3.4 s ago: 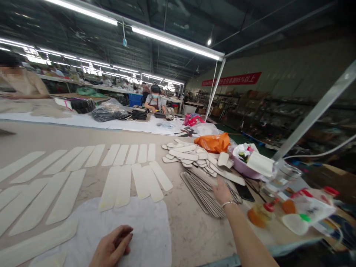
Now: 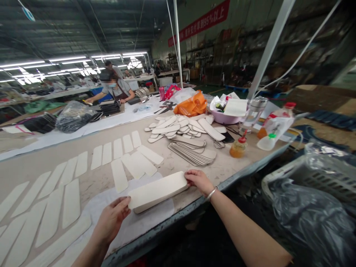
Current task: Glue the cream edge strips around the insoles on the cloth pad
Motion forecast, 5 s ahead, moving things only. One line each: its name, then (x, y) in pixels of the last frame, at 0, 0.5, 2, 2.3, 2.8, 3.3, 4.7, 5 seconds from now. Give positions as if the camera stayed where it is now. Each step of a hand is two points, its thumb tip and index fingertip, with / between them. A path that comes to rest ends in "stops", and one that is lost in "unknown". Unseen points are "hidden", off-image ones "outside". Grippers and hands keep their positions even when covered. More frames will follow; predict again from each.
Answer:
grey-beige insole: (161, 200) (161, 200) (159, 194) stops
left hand: (129, 197)/(131, 200) (136, 200)/(134, 206) (133, 214)/(139, 208) (133, 215)/(139, 208) (133, 215)/(139, 209) (134, 215)/(139, 209) (129, 206)/(131, 202) (173, 202)/(169, 183)

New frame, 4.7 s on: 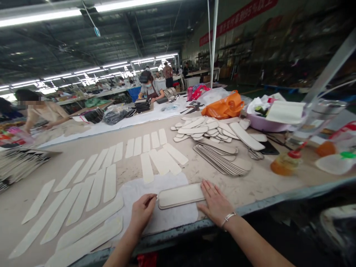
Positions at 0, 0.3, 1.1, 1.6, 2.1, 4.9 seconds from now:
grey-beige insole: (182, 196) (182, 196) (182, 196) (190, 184) (182, 187) hidden
cream strip: (182, 195) (182, 195) (182, 195) (191, 183) (182, 186) (216, 123)
left hand: (156, 199)/(158, 196) (200, 207)/(197, 187) (168, 220)/(169, 199) (160, 191)/(166, 188) (160, 180)/(162, 177) (108, 200)/(110, 202)

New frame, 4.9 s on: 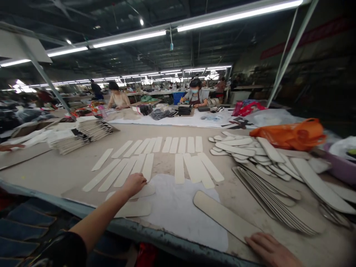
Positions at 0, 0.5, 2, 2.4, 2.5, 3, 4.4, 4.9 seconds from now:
cream strip: (147, 168) (148, 165) (216, 207) (220, 209) (219, 210) (222, 211) stops
left hand: (147, 182)/(147, 184) (148, 180)/(147, 183) (196, 195)/(194, 198) (199, 199)/(194, 203) (199, 200)/(194, 204) (195, 201)/(193, 203) (194, 216)/(198, 215) (193, 217)/(197, 215)
right hand: (266, 256)/(245, 240) (257, 245)/(242, 235) (260, 220)/(259, 215) (258, 219)/(259, 214) (258, 218)/(259, 215) (256, 217)/(258, 220) stops

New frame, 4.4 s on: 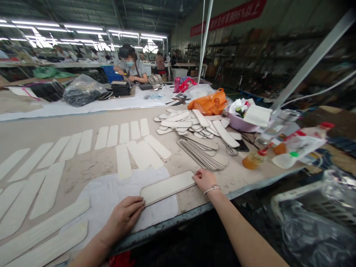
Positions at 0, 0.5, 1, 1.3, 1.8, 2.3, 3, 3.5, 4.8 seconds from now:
grey-beige insole: (168, 188) (168, 188) (168, 189) (168, 189) (169, 189) (169, 189) (169, 189) (169, 189) (230, 133)
cream strip: (168, 187) (168, 187) (168, 187) (168, 187) (169, 189) (169, 189) (169, 189) (169, 189) (229, 132)
left hand: (142, 208)/(147, 203) (142, 208)/(146, 204) (142, 209)/(146, 205) (142, 209)/(147, 205) (143, 210)/(147, 206) (137, 200)/(140, 192) (151, 209)/(153, 186) (151, 208)/(154, 187) unknown
right hand: (194, 176)/(195, 176) (195, 176)/(195, 177) (195, 177)/(194, 177) (199, 174)/(197, 174) (169, 206)/(169, 182) unknown

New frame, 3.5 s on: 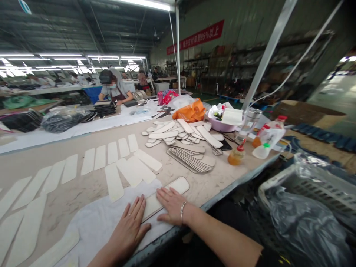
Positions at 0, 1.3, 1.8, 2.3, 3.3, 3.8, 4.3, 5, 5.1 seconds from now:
grey-beige insole: (163, 199) (210, 136) (208, 138) hidden hidden hidden hidden hidden hidden
cream strip: (163, 198) (210, 136) stops
grey-beige insole: hidden hidden (192, 146) (175, 189) (162, 208) (164, 214) (164, 214) (163, 208) (165, 206)
cream strip: (114, 182) (114, 182) (114, 182) (114, 182) (106, 187) (142, 205) (158, 205) (163, 205) (165, 204)
right hand: (157, 218)/(157, 193) (198, 139)/(201, 137) (203, 152)/(199, 151) (197, 193)/(193, 199) (183, 191)/(179, 186) (178, 185)/(176, 183) (186, 189)/(185, 184) (188, 189)/(188, 187) (187, 189)/(189, 188)

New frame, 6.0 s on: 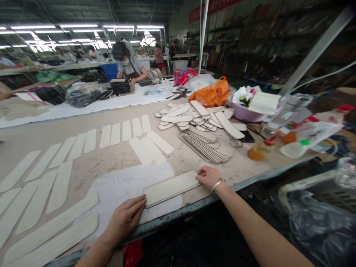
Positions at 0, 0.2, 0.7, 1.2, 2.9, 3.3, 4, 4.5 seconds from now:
grey-beige insole: (171, 189) (171, 190) (171, 189) (171, 189) (171, 191) (171, 191) (172, 189) (218, 122)
cream strip: (171, 188) (171, 188) (171, 187) (171, 187) (171, 190) (171, 190) (172, 188) (218, 122)
left hand: (142, 209)/(148, 200) (142, 210)/(148, 200) (142, 209)/(148, 201) (141, 209)/(148, 201) (185, 207)/(178, 182) (151, 214)/(151, 191) (150, 211)/(146, 190) (150, 213)/(147, 190)

